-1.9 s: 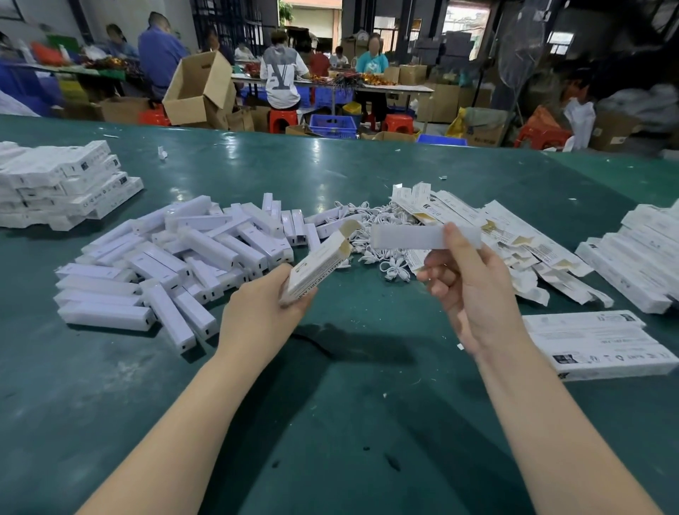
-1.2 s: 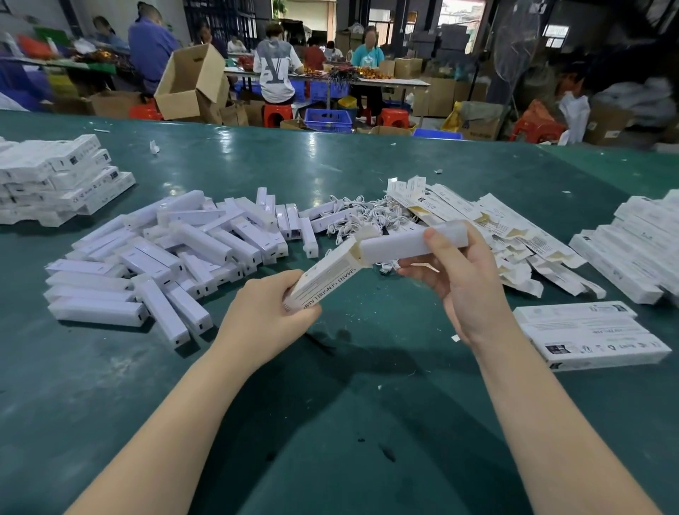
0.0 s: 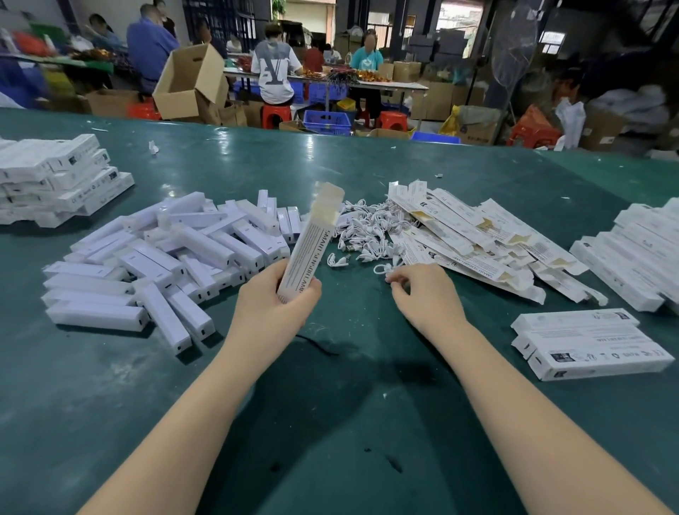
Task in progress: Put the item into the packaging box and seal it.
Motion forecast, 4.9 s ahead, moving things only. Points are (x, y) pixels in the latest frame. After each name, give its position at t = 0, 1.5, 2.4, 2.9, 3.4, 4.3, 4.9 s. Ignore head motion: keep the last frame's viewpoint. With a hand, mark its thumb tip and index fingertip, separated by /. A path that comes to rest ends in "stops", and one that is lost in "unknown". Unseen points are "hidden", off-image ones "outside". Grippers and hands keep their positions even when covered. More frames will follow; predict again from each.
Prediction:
white printed packaging box: (310, 246) (293, 294) (329, 284) (335, 297) (337, 302) (327, 286) (326, 285)
coiled white cable: (385, 270) (337, 295) (386, 251) (377, 272) hidden hidden hidden
left hand: (315, 278)/(315, 283) (343, 297)/(331, 299) (324, 303)/(309, 294) (326, 313)/(311, 306) (321, 320)/(303, 315) (312, 306)/(297, 301) (317, 305)/(303, 295)
right hand: (399, 281)/(386, 277) (329, 324)/(332, 272) (388, 258)/(394, 241) (373, 283)/(374, 265) (372, 299)/(371, 282) (361, 273)/(357, 269) (365, 270)/(354, 267)

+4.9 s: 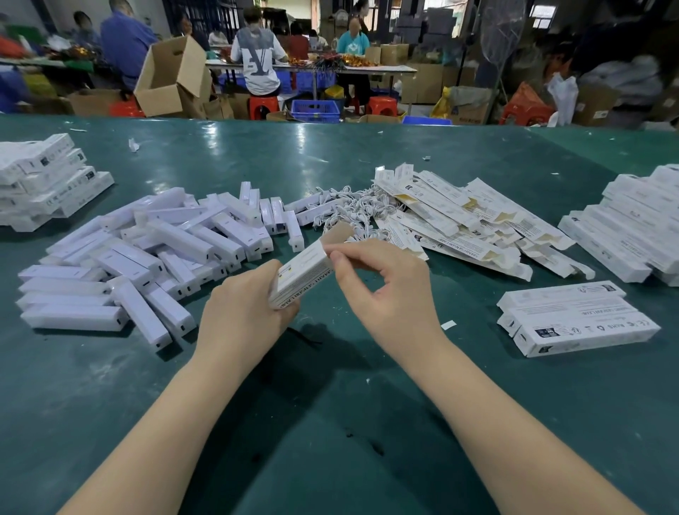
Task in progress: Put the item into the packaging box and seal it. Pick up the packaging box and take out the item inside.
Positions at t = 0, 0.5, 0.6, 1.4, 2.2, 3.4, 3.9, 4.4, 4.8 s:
white printed packaging box: (302, 273) (327, 279) (332, 280) (324, 279) (317, 278) (487, 277) (505, 282) (533, 282) (533, 282)
left hand: (297, 294)/(282, 285) (329, 310)/(320, 297) (333, 310)/(324, 301) (332, 304)/(324, 299) (329, 306)/(321, 305) (333, 299)/(337, 305) (336, 317)/(337, 321) (304, 292)/(310, 304) (302, 295)/(309, 305)
right hand: (339, 256)/(328, 252) (339, 250)/(349, 237) (336, 247)/(348, 217) (341, 238)/(330, 226) (342, 242)/(331, 231) (489, 278)/(459, 262) (451, 281)/(467, 276) (465, 266)/(471, 245) (455, 260)/(448, 241)

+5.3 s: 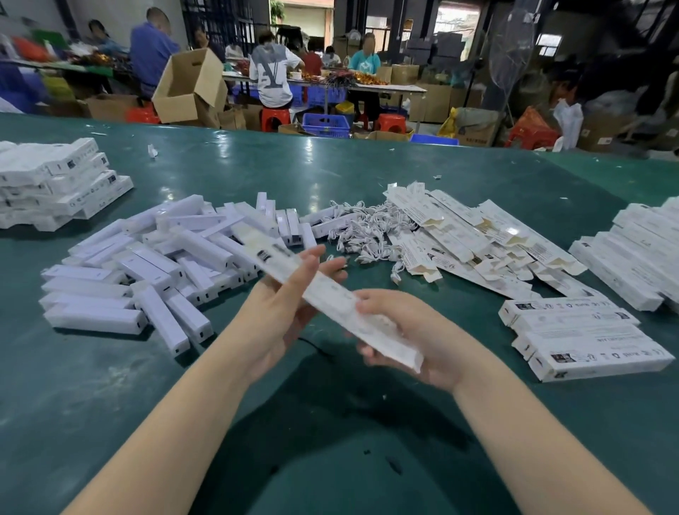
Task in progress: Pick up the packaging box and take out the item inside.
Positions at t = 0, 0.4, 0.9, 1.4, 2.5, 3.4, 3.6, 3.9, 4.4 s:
white printed packaging box: (327, 296) (308, 299) (299, 290) (286, 285) (284, 282) (290, 284) (296, 288) (283, 297) (210, 267)
left hand: (320, 249)/(331, 253) (305, 256)/(304, 265) (305, 258)/(317, 276) (274, 252)/(287, 270) (278, 249)/(290, 267) (289, 250)/(301, 266) (297, 255)/(314, 272) (296, 266)/(303, 275) (185, 311)/(178, 300)
right hand: (349, 308)/(334, 307) (327, 324)/(314, 322) (337, 334)/(315, 289) (329, 321)/(341, 320) (341, 303)/(339, 309) (336, 320)/(330, 287) (333, 321)/(332, 285) (321, 331)/(320, 290) (332, 334)/(321, 322)

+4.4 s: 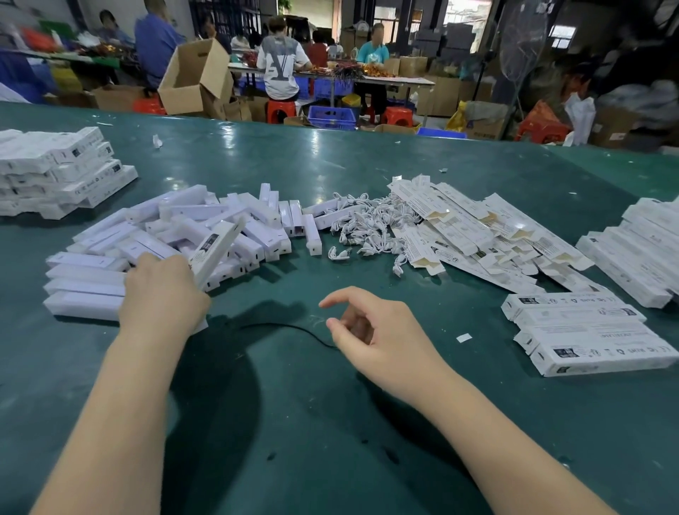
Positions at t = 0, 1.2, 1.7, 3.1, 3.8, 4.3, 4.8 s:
white printed packaging box: (210, 255) (307, 245) (310, 256) (319, 285) (288, 266) (280, 270) (294, 292)
white bar lamp: hidden (357, 288) (416, 241) (379, 257) hidden hidden hidden
coiled white cable: (399, 265) hidden hidden hidden (400, 258) (367, 250) (339, 286)
left hand: (184, 298)/(178, 287) (325, 260)/(306, 262) (330, 275)/(287, 264) (318, 305)/(321, 282) (320, 253)/(308, 261) (317, 252)/(301, 257) (341, 280)/(324, 274)
right hand: (330, 323)/(319, 310) (389, 274)/(369, 268) (430, 243)/(401, 252) (369, 279)/(408, 224) (395, 258)/(384, 239) (368, 266)/(364, 243) (336, 317)/(322, 240)

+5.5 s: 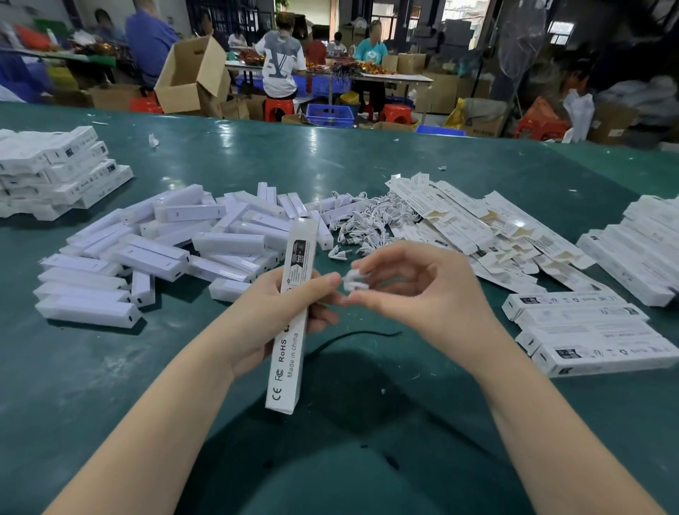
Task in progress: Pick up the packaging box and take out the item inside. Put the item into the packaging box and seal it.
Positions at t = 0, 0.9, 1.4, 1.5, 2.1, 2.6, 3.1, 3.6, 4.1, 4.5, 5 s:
white printed packaging box: (292, 313) (328, 292) (326, 289) (332, 287) (315, 268) (329, 285) (332, 285) (320, 280) (378, 244) (421, 236) (624, 401)
left hand: (341, 279)/(332, 289) (327, 308)/(317, 300) (320, 304)/(307, 295) (323, 303)/(306, 294) (328, 280)/(319, 267) (332, 293)/(315, 283) (327, 295)/(315, 288) (319, 290)/(303, 283) (322, 269)/(319, 246) (344, 281)/(341, 244) (343, 293)/(359, 282)
right hand: (347, 303)/(358, 275) (359, 277)/(363, 265) (362, 292)/(343, 264) (364, 278)/(353, 251) (333, 289)/(360, 205) (347, 272)/(343, 257) (355, 271)/(352, 251) (323, 292)/(330, 242) (434, 243)/(440, 219) (438, 226)/(467, 186) (626, 369)/outside

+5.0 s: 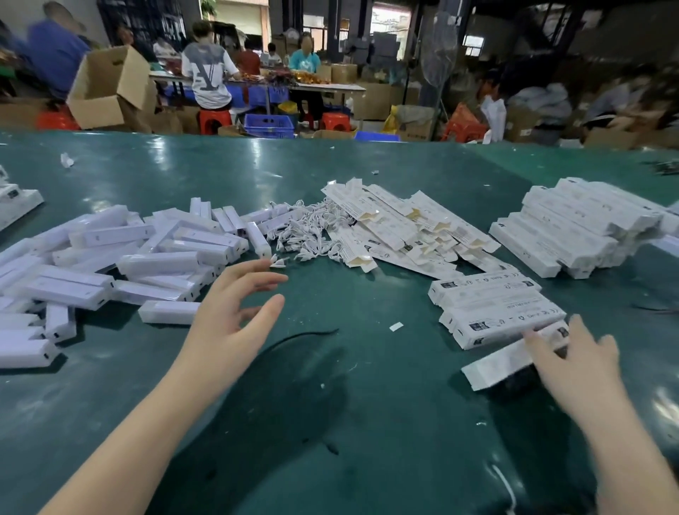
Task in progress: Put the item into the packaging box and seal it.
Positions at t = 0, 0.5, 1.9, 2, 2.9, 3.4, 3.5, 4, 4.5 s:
white printed packaging box: (516, 357) (528, 337) (516, 333) stops
white printed packaging box: hidden hidden (268, 237) (223, 275) (204, 283) (199, 281) (203, 282) (206, 284) (202, 279)
left hand: (276, 298)/(290, 286) (281, 305)/(296, 304) (254, 264)/(277, 271) (238, 251)/(252, 244) (209, 250)/(235, 258) (212, 252)/(233, 253) stops
right hand: (523, 332)/(561, 314) (463, 339)/(510, 311) (353, 244)/(342, 225) (315, 279)/(305, 263) (268, 317)/(275, 318) (266, 305)/(266, 312) (268, 307)/(277, 297) (266, 311)/(277, 300) (267, 299)/(275, 295)

